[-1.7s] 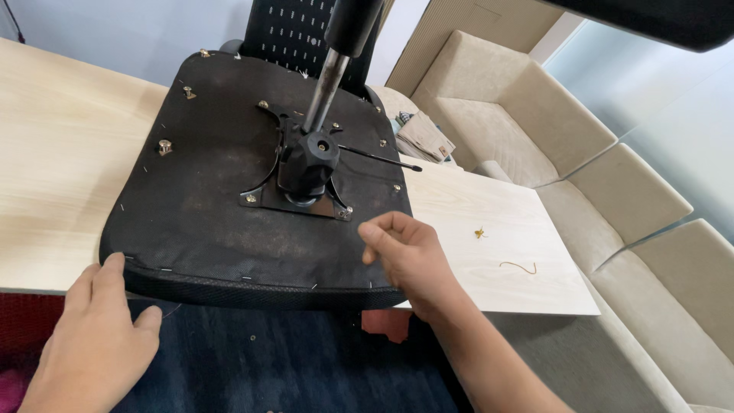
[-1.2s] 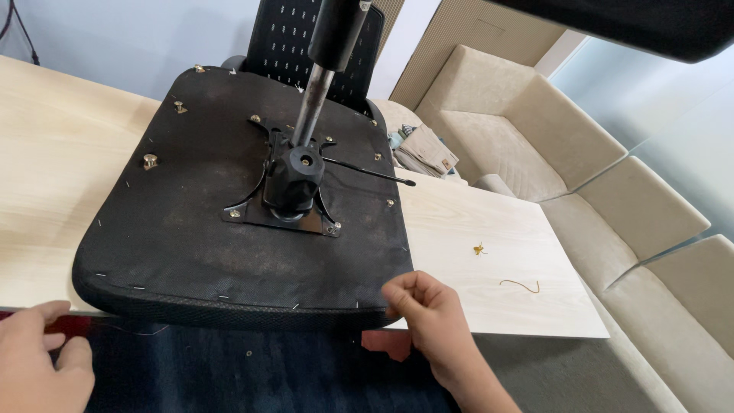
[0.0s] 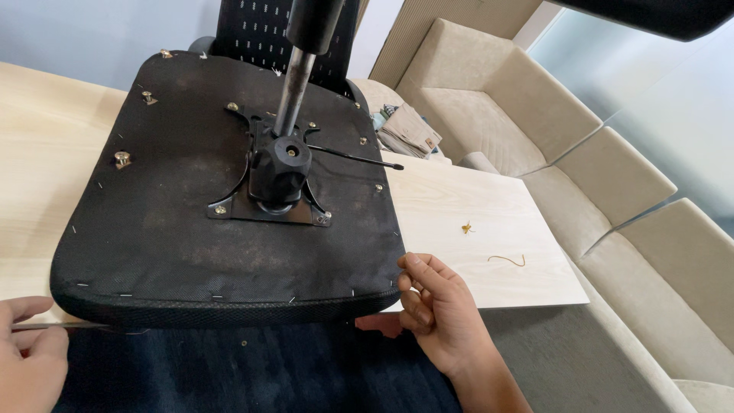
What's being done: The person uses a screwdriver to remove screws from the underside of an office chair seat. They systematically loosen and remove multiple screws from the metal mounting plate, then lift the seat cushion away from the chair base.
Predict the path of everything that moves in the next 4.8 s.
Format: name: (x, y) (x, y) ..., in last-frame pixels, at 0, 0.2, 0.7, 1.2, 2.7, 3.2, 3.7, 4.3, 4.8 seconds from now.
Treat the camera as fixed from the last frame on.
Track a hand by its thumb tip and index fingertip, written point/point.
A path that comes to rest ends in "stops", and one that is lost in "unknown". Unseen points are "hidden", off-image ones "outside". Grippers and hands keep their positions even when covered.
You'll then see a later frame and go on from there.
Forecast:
left hand: (56, 336)/(38, 314) (56, 337)/(40, 315) (41, 350)/(28, 333) (31, 357)/(20, 337) (189, 282)/(163, 241) (189, 282)/(165, 240) (195, 266)/(179, 232) (155, 273)/(131, 236) (95, 244)/(70, 212)
right hand: (413, 255)/(405, 263) (412, 256)/(403, 265) (416, 257)/(408, 266) (418, 257)/(409, 264) (322, 216)/(317, 207) (318, 217)/(326, 214) (321, 218)/(327, 220) (302, 223)/(302, 205) (277, 267)/(280, 239)

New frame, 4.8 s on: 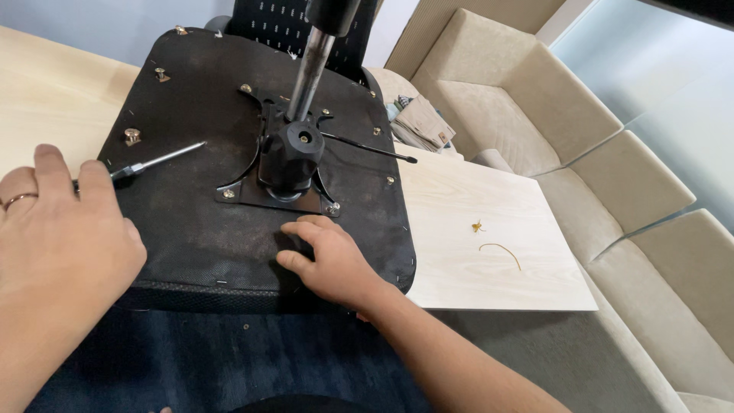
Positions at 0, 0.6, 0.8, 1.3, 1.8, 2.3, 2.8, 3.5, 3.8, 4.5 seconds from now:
black-handled screwdriver: (124, 173) (188, 196) (242, 211) (257, 217) (330, 202) (312, 228) (311, 201) (303, 170) (278, 161) (242, 135)
black office chair: (272, 166) (272, 166) (272, 166) (272, 166) (272, 166) (268, 168) (265, 165) (256, 162) stops
left hand: (95, 226)/(70, 192) (210, 220)/(160, 203) (267, 229)/(226, 219) (215, 237)/(216, 203) (198, 269)/(207, 256) (175, 282)/(105, 231) (133, 247)/(79, 259) (189, 234)/(173, 175) (219, 226)/(227, 190) (230, 232)/(228, 186)
right hand: (281, 259)/(285, 229) (258, 275)/(268, 203) (248, 274)/(240, 199) (279, 222)/(282, 188) (373, 190)/(380, 167) (356, 217)/(366, 191) (352, 195)/(362, 172) (339, 158)/(351, 137) (294, 147)/(313, 108) (225, 133)/(241, 65)

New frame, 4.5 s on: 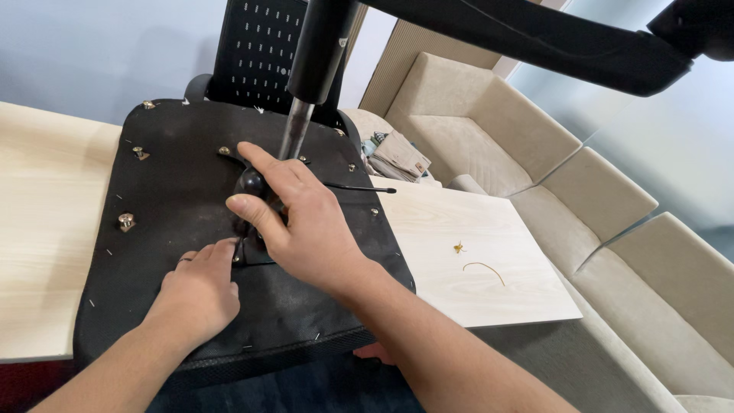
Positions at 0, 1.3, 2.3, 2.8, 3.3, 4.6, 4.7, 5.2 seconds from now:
black-handled screwdriver: (248, 201) (275, 212) (271, 214) (276, 207) (278, 211) (273, 217) stops
right hand: (233, 201)/(244, 140) (289, 191)/(287, 163) (286, 191)/(292, 168) (294, 189)/(295, 166) (300, 192)/(299, 164) (295, 200)/(298, 179) (299, 196)/(298, 176) (295, 195)/(297, 170)

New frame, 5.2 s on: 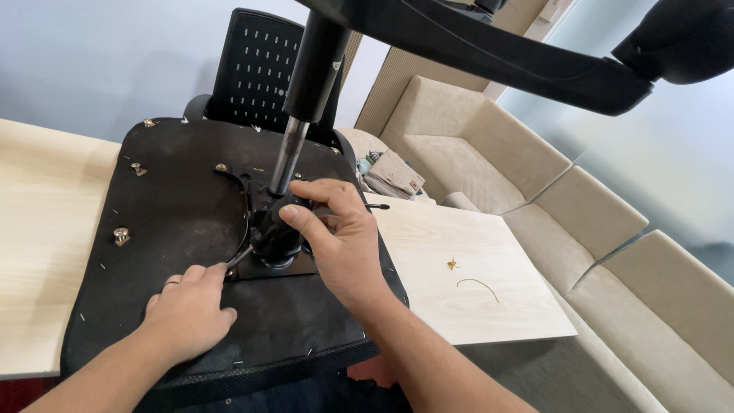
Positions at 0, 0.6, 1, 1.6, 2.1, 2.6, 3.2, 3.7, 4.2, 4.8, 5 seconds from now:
black-handled screwdriver: (266, 233) (270, 230) (263, 230) (255, 231) (253, 234) (261, 223) (259, 223) (257, 224) (259, 221) (264, 224) (270, 213)
left hand: (231, 313)/(220, 268) (258, 256)/(255, 247) (271, 256)/(259, 235) (261, 257)/(252, 232) (257, 260)/(247, 231) (268, 250)/(251, 239) (271, 249)/(244, 245) (263, 255)/(244, 243) (263, 246)/(246, 235) (273, 243)/(252, 234) (270, 238)/(255, 225)
right hand: (287, 211)/(289, 188) (291, 207)/(291, 186) (282, 222)/(284, 192) (274, 230)/(276, 201) (272, 233)/(265, 206) (289, 214)/(281, 185) (264, 215)/(268, 188) (251, 220)/(263, 192) (255, 215)/(267, 185) (278, 203)/(273, 183) (289, 202)/(284, 172)

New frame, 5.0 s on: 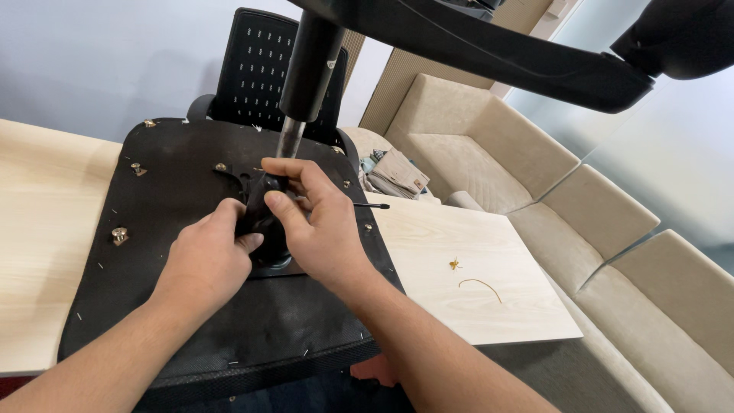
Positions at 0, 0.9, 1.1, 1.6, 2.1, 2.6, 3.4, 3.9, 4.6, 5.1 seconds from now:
black-handled screwdriver: (256, 209) (252, 213) (249, 210) (242, 215) (245, 215) (239, 225) (243, 235) (242, 234) (252, 218) (247, 214)
left hand: (257, 234)/(243, 222) (266, 236)/(245, 221) (263, 239)/(241, 229) (257, 241)/(234, 233) (257, 240)/(230, 233) (245, 317)/(221, 311) outside outside outside (230, 243)/(232, 234)
right hand: (271, 197)/(267, 167) (262, 197)/(258, 171) (260, 201)/(252, 172) (252, 207)/(246, 178) (255, 206)/(249, 175) (254, 209)/(248, 177) (255, 209)/(257, 183) (254, 209)/(256, 184) (278, 191)/(274, 163) (256, 193)/(253, 164)

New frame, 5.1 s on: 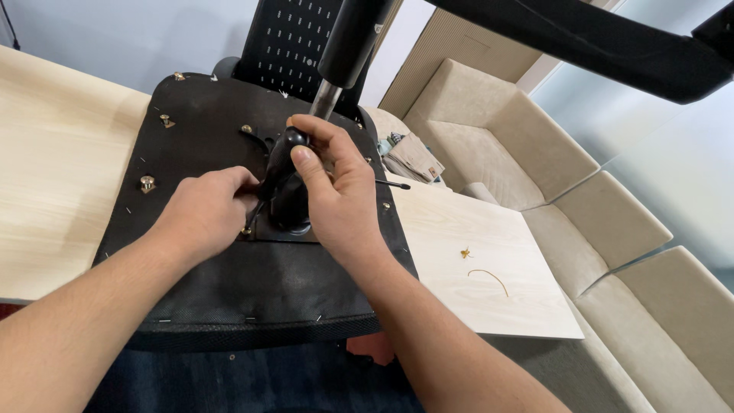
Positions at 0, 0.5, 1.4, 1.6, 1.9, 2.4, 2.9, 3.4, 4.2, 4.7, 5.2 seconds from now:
black-handled screwdriver: (275, 172) (267, 168) (285, 170) (297, 166) (298, 166) (296, 168) (289, 173) (285, 173) (289, 172) (287, 173) (283, 168)
left hand: (252, 199)/(253, 192) (275, 203)/(260, 181) (294, 191)/(279, 172) (290, 188)/(288, 165) (293, 191)/(287, 173) (293, 196)/(288, 177) (288, 204)/(273, 183) (288, 203)/(279, 184) (289, 204)/(272, 184) (288, 206)/(266, 189) (284, 199)/(264, 181)
right hand: (292, 149)/(291, 120) (285, 148)/(280, 119) (306, 149)/(305, 122) (319, 150)/(318, 121) (317, 149)/(320, 124) (318, 151)/(323, 126) (304, 158)/(306, 126) (301, 157)/(304, 127) (300, 159)/(305, 128) (300, 160)/(299, 127) (299, 157)/(295, 124)

